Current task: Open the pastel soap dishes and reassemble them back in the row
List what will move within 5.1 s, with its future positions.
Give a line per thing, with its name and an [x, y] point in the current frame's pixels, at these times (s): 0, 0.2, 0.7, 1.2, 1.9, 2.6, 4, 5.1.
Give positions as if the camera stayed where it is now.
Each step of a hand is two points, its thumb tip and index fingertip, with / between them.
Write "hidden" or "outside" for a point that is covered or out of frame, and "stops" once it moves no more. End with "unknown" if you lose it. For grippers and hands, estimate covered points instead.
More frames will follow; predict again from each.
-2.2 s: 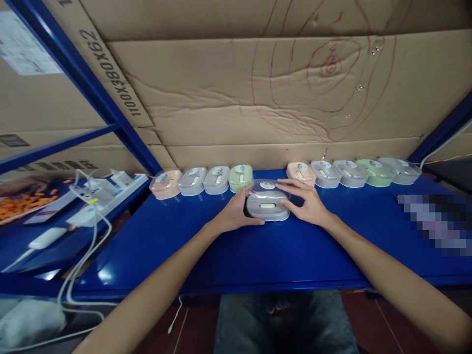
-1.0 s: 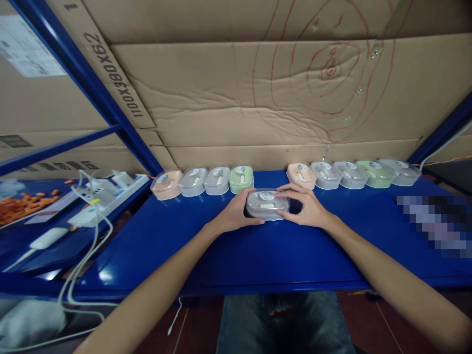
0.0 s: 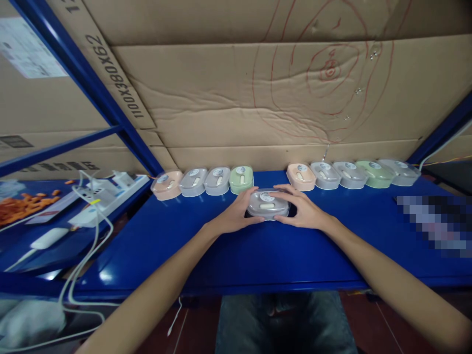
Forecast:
gray soap dish: [268, 207] [268, 207] [266, 207] [266, 208] [267, 208] [273, 199] [280, 181] [277, 179]
clear soap dish lid with sticker: [268, 202] [268, 201] [266, 201] [266, 202] [267, 203] [274, 194] [279, 175] [277, 174]
green soap dish body: [241, 181] [241, 181] [241, 181] [241, 181] [241, 181] [241, 181] [241, 181] [259, 204]
clear soap dish lid with sticker: [241, 176] [241, 176] [241, 176] [241, 176] [241, 176] [241, 176] [241, 176] [258, 197]
left hand: [266, 221]/[262, 187] [266, 222]/[262, 187] [267, 222]/[262, 188] [267, 223]/[261, 189] [266, 223]/[263, 187] [265, 209]/[266, 192] [280, 190]/[278, 172] [256, 187]/[259, 183]
right hand: [276, 218]/[268, 195] [274, 219]/[266, 195] [271, 220]/[264, 195] [272, 219]/[262, 195] [271, 220]/[262, 194] [273, 212]/[276, 183] [307, 180]/[300, 178] [274, 212]/[272, 194]

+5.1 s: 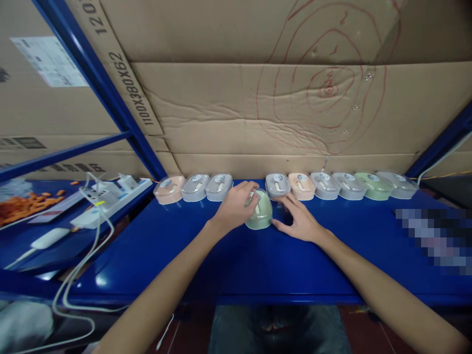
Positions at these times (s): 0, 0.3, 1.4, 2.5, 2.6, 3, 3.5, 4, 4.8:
green soap dish body: [259, 211] [260, 212] [259, 215] [269, 220] [268, 221] [269, 221] [267, 222] [257, 222] [258, 222]
clear soap dish lid with sticker: [258, 205] [259, 206] [259, 210] [269, 215] [268, 216] [269, 216] [283, 203] [300, 210] [302, 212]
left hand: [256, 195]/[259, 191] [254, 199]/[254, 197] [262, 205]/[261, 197] [264, 239]/[267, 199] [263, 240]/[266, 199] [267, 243]/[266, 199] [262, 244]/[262, 196] [250, 243]/[260, 214] [254, 244]/[261, 212]
right hand: [273, 220]/[271, 202] [269, 229]/[268, 203] [273, 223]/[270, 209] [266, 232]/[269, 201] [267, 234]/[268, 202] [268, 235]/[268, 203] [282, 215]/[279, 197] [302, 223]/[294, 198] [309, 226]/[297, 203]

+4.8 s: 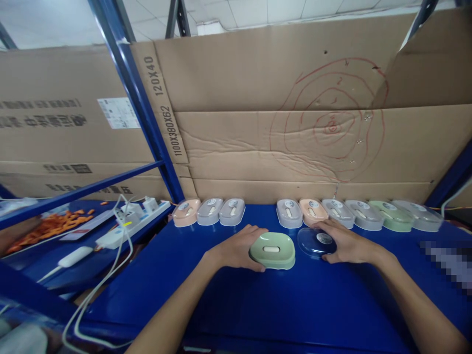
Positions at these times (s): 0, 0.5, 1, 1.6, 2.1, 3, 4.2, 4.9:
green soap dish body: [272, 250] [275, 248] [280, 248] [279, 249] [279, 247] [280, 242] [290, 225] [282, 237]
white soap dish base: hidden hidden hidden hidden hidden [279, 259] [277, 247] [277, 257]
left hand: [267, 276]/[274, 239] [270, 275]/[276, 237] [275, 275]/[280, 236] [276, 273]/[280, 234] [275, 272]/[278, 229] [277, 270]/[272, 221] [275, 268]/[275, 227] [277, 268]/[269, 214]
right hand: [326, 258]/[310, 231] [290, 258]/[285, 228] [282, 270]/[273, 245] [281, 268]/[274, 243] [281, 266]/[274, 241] [283, 255]/[278, 236] [295, 236]/[293, 220] [284, 253]/[283, 228]

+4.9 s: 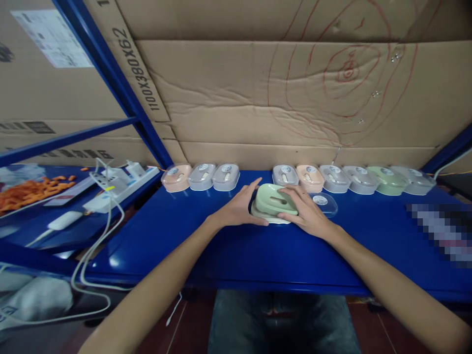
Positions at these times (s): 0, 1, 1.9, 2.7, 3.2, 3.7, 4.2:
green soap dish body: [276, 201] [272, 206] [273, 208] [272, 208] [280, 212] stops
clear soap dish lid with sticker: [321, 204] [321, 204] [310, 202] [311, 199] [285, 204] [282, 205] [281, 206]
left hand: [270, 227]/[264, 179] [271, 225]/[271, 193] [270, 227]/[270, 197] [269, 226]/[269, 194] [277, 229]/[274, 190] stops
right hand: [277, 215]/[277, 192] [273, 226]/[270, 198] [301, 205]/[301, 195] [306, 210]/[300, 191] [281, 217]/[276, 192] [277, 220]/[271, 197] [276, 222]/[269, 200]

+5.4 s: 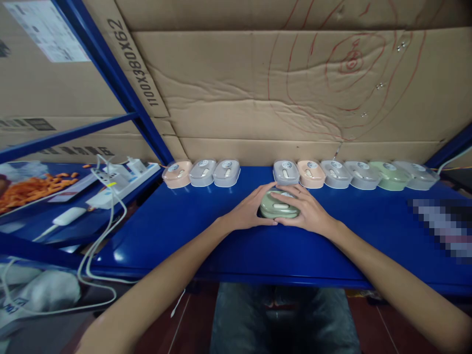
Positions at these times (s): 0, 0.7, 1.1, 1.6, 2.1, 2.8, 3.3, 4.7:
green soap dish body: [280, 206] [279, 207] [279, 208] [281, 207] [259, 193] [260, 183] [262, 178] [263, 174]
clear soap dish lid with sticker: [280, 203] [280, 203] [279, 203] [281, 203] [259, 188] [260, 178] [262, 173] [263, 169]
left hand: [280, 227]/[279, 183] [279, 227]/[277, 183] [277, 224]/[275, 186] [272, 223]/[273, 186] [257, 210]/[247, 185] [252, 194]/[248, 192] [261, 200]/[261, 193] [264, 199]/[263, 186]
right hand: [276, 220]/[269, 195] [279, 222]/[268, 196] [279, 222]/[268, 196] [279, 220]/[274, 188] [286, 198]/[280, 184] [285, 199]/[279, 187] [284, 199]/[278, 189] [283, 200]/[276, 190]

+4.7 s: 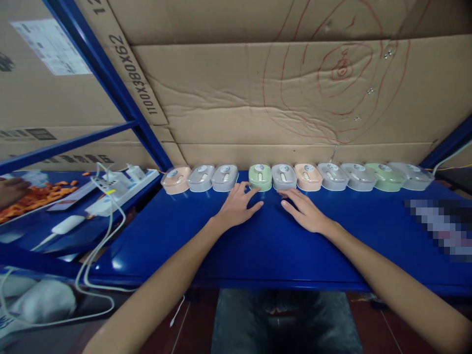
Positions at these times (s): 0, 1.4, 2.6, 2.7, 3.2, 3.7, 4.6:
gray soap dish: [224, 179] [231, 185] [268, 217] [270, 216] [271, 214] [270, 213] [262, 211]
clear soap dish lid with sticker: [224, 174] [230, 180] [268, 211] [270, 210] [271, 209] [287, 192] [308, 194]
left hand: [262, 203]/[261, 190] [239, 186]/[226, 179] [260, 230]/[275, 210] [264, 231]/[277, 208] [268, 232]/[273, 193] [267, 232]/[269, 184] [260, 228]/[266, 189]
right hand: [281, 203]/[274, 194] [281, 203]/[274, 195] [275, 231]/[272, 194] [274, 231]/[272, 194] [274, 228]/[271, 197] [287, 203]/[286, 185] [309, 202]/[304, 186]

